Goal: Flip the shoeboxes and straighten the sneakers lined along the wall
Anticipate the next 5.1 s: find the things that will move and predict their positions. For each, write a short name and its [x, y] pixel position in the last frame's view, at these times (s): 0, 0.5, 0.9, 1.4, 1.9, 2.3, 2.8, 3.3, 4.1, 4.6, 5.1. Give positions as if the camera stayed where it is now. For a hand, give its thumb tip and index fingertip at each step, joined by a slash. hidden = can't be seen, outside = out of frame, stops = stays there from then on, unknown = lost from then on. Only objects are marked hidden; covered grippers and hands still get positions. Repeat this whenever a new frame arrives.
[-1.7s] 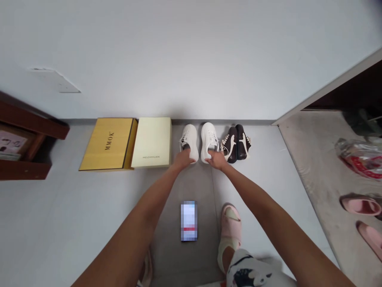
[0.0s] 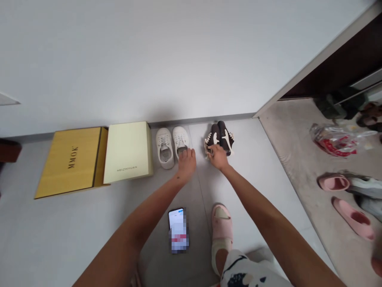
yellow MMOK shoebox: [72, 161] [72, 161] [72, 161] [72, 161] [72, 161] [72, 161] [72, 161] [72, 161] [64, 164] [80, 161] [80, 161]
black sneaker with white stripe: [213, 140] [210, 143] [200, 139] [200, 140] [198, 139] [199, 138] [200, 141] stops
black sneaker with white stripe: [226, 138] [224, 139] [216, 138] stops
left hand: [190, 160]/[193, 151] [212, 164]/[209, 158] [207, 158]/[207, 155] [206, 157]/[207, 154] [205, 154]/[206, 152] [207, 151]/[208, 149] [143, 195]/[146, 198] [69, 194]/[69, 201] [79, 193]/[83, 193] [104, 200]/[107, 193] unknown
right hand: [209, 153]/[208, 149] [223, 157]/[227, 153] [218, 158]/[218, 153] [216, 155]/[215, 151] [218, 154]/[215, 151] [216, 152]/[215, 149] [192, 159]/[189, 157] [113, 205]/[108, 202] [138, 170]/[150, 167] [141, 170]/[153, 167] [153, 175]/[151, 178]

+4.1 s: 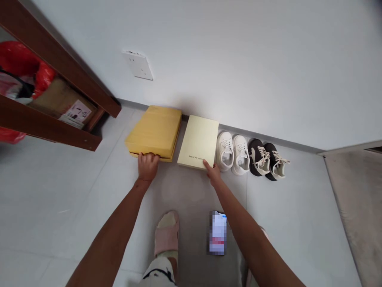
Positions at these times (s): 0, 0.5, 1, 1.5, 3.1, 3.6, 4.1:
yellow MMOK shoebox: [155, 133] [164, 135] stops
cream shoebox: [199, 143] [200, 143] [203, 148] [204, 150] [205, 146] stops
black sneaker with white stripe: [275, 162] [275, 162] [275, 162] [275, 162] [278, 159] [283, 165] hidden
left hand: [156, 160]/[158, 161] [171, 174]/[171, 169] unknown
right hand: [204, 161]/[209, 162] [207, 162]/[211, 163] [216, 172]/[211, 173] [220, 165]/[209, 166] [269, 175]/[269, 169] [286, 173]/[286, 181] unknown

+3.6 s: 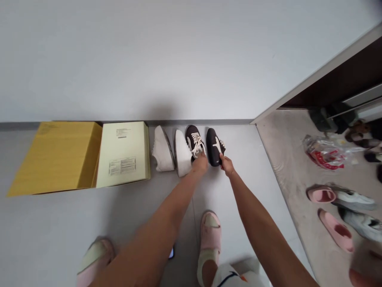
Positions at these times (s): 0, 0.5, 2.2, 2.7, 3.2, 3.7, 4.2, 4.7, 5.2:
yellow MMOK shoebox: [58, 157] [58, 157] [61, 157] [69, 157] [59, 160] [44, 163] [33, 158] [38, 156] [47, 154]
black sneaker with white stripe: [195, 143] hidden [199, 152] stops

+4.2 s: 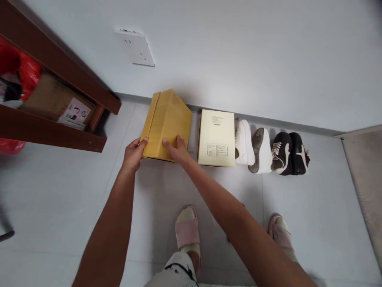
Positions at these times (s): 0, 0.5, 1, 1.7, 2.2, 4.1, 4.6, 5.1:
yellow MMOK shoebox: [165, 126] [170, 126] [173, 125] [169, 130] [170, 132] [168, 128] stops
left hand: [147, 139]/[147, 140] [152, 140]/[154, 144] [159, 148]/[159, 147] [148, 146]/[147, 150] [146, 143]/[145, 147] [199, 145]/[205, 146] [200, 155]/[199, 151] [204, 154]/[203, 147]
right hand: [162, 141]/[177, 137] [170, 141]/[180, 134] [178, 142]/[184, 136] [184, 145]/[186, 142] unknown

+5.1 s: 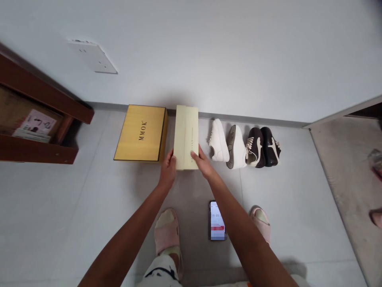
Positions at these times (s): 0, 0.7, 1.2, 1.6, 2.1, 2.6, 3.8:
white sneaker: [218, 141] [218, 141] [218, 141] [218, 141] [218, 141] [219, 140] [216, 133]
white sneaker: [236, 147] [236, 147] [236, 147] [236, 147] [236, 147] [236, 146] [230, 134]
left hand: [174, 154]/[176, 148] [177, 158]/[177, 160] [175, 157]/[168, 152] [174, 155]/[166, 150] [201, 176]/[194, 162] [221, 162]/[214, 152] [218, 150]/[219, 147]
right hand: [191, 150]/[195, 141] [209, 151]/[208, 144] [198, 152]/[198, 146] [196, 149]/[199, 143] [229, 156]/[227, 155] [232, 168]/[237, 162] [228, 155]/[227, 150]

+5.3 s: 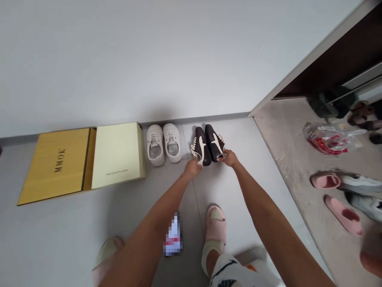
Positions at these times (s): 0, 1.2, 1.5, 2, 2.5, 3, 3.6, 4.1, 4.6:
black sneaker with white stripe: [215, 143] [206, 136] stops
right hand: [218, 160]/[222, 154] [206, 154]/[206, 151] [205, 154]/[205, 152] [205, 154]/[205, 149] [207, 159]/[205, 156] [194, 177]/[190, 173] [130, 165]/[139, 166] [126, 168]/[130, 171] unknown

